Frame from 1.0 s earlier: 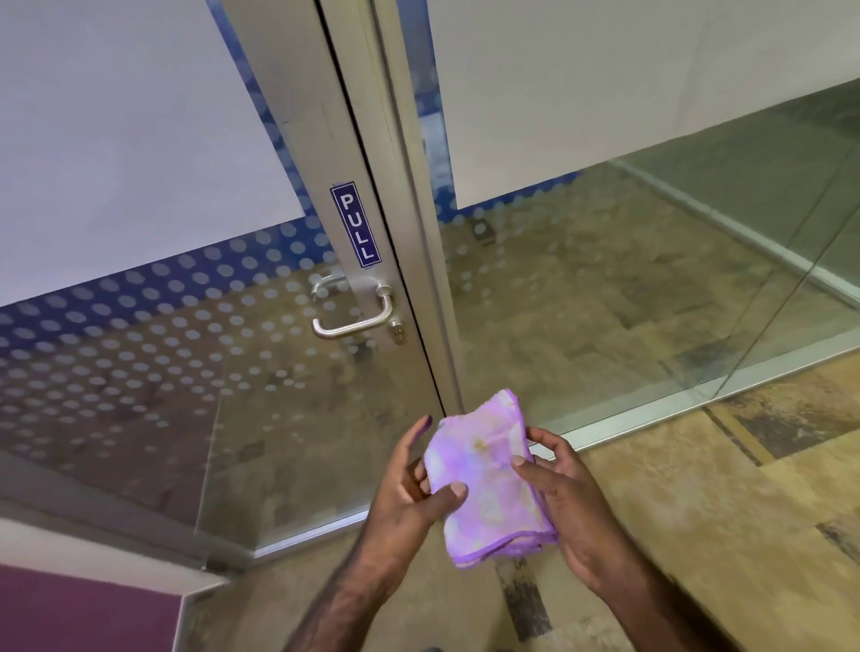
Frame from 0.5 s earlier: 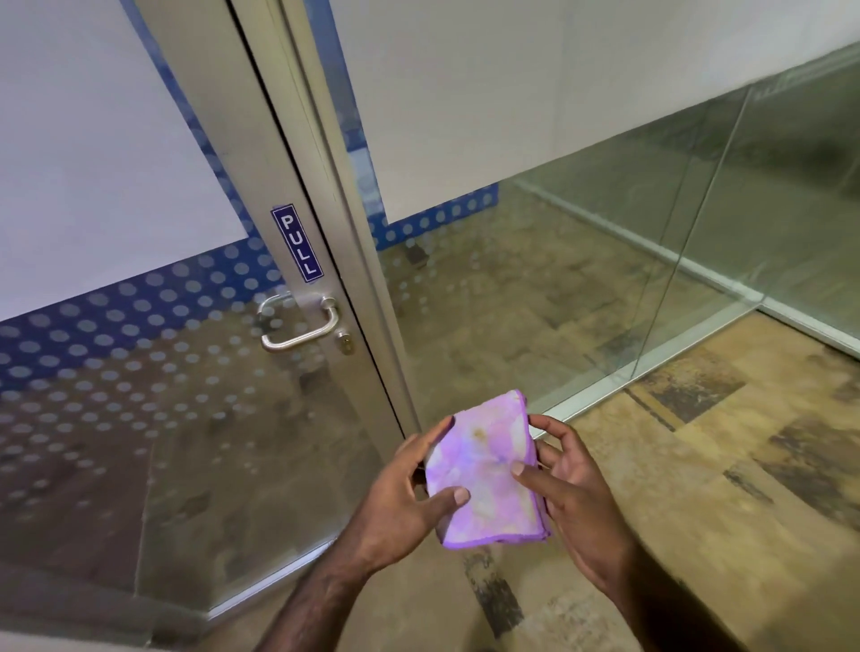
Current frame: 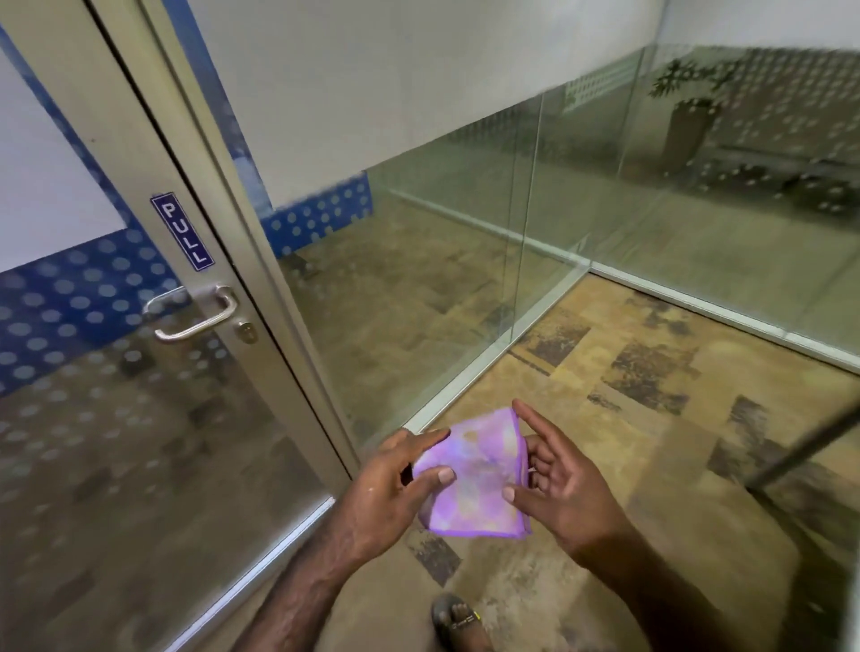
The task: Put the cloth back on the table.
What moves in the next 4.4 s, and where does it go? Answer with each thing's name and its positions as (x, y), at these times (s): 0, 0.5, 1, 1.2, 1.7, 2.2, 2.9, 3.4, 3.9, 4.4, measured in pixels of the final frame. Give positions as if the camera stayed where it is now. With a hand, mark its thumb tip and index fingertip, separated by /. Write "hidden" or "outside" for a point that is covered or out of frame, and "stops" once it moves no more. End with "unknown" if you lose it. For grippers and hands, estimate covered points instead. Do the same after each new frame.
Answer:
folded purple cloth: (476, 475) (674, 630) outside outside outside outside outside outside outside outside
left hand: (451, 469)/(450, 432) (648, 598)/(655, 580) outside outside outside outside outside outside outside outside
right hand: (501, 491)/(514, 406) (717, 647)/(737, 596) outside outside outside outside outside outside outside outside

